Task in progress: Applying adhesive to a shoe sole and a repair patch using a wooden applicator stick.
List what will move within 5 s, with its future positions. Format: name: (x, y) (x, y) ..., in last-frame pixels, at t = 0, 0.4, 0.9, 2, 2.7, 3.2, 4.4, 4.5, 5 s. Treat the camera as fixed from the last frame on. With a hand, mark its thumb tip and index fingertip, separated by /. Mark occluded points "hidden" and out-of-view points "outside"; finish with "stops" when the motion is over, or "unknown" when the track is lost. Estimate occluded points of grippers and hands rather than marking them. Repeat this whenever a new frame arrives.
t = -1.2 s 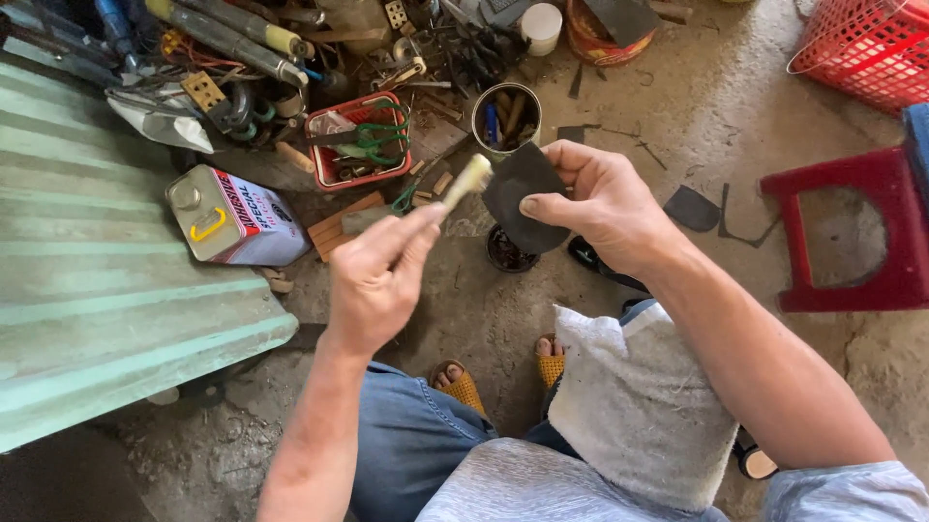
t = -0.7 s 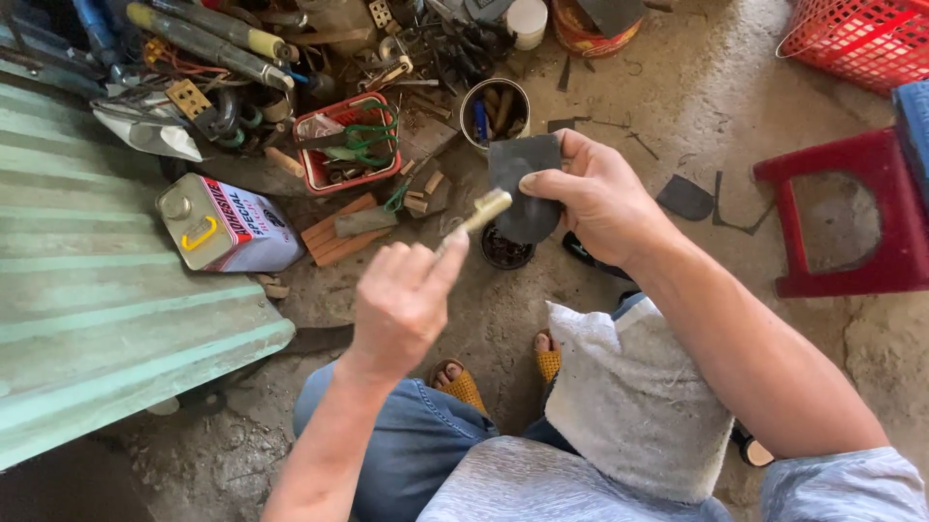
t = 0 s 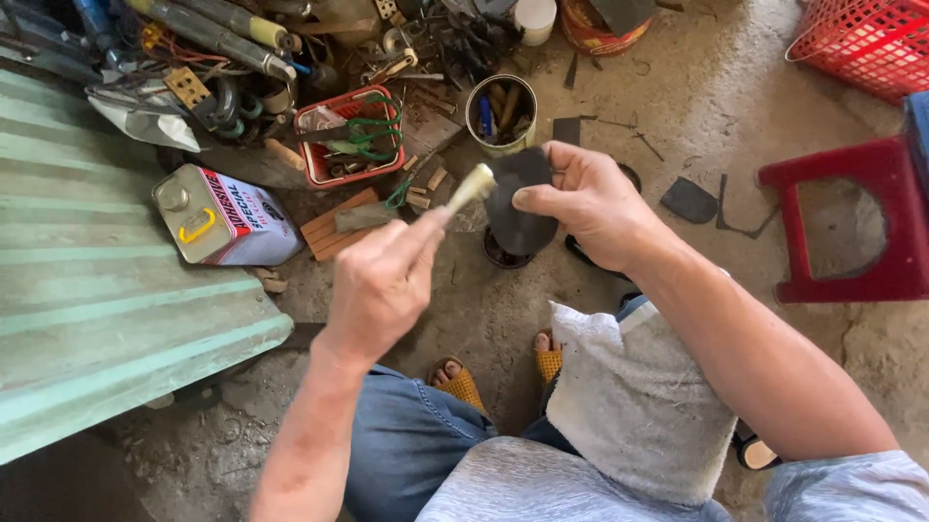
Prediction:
pale yellow glue applicator brush: (460, 197) (489, 240) (473, 234) (516, 254) (574, 226) (578, 216) (580, 208) (571, 198) (601, 254)
black rubber sole patch: (520, 200) (527, 183) (631, 132) (573, 231) (591, 189) (624, 192) (604, 239) (606, 236) (612, 212)
left hand: (435, 236)/(451, 218) (452, 273)/(481, 250) (454, 256)/(462, 250) (506, 262)/(508, 258) (546, 246)/(569, 236) (543, 245)/(564, 220) (538, 241)/(562, 212) (528, 234)/(547, 209) (556, 282)/(584, 264)
right hand: (504, 197)/(509, 178) (515, 184)/(519, 165) (649, 117)/(645, 97) (636, 205)/(564, 203) (704, 169)/(581, 155) (778, 177)/(605, 152) (778, 203)/(567, 189) (784, 202)/(575, 188) (782, 197)/(605, 172)

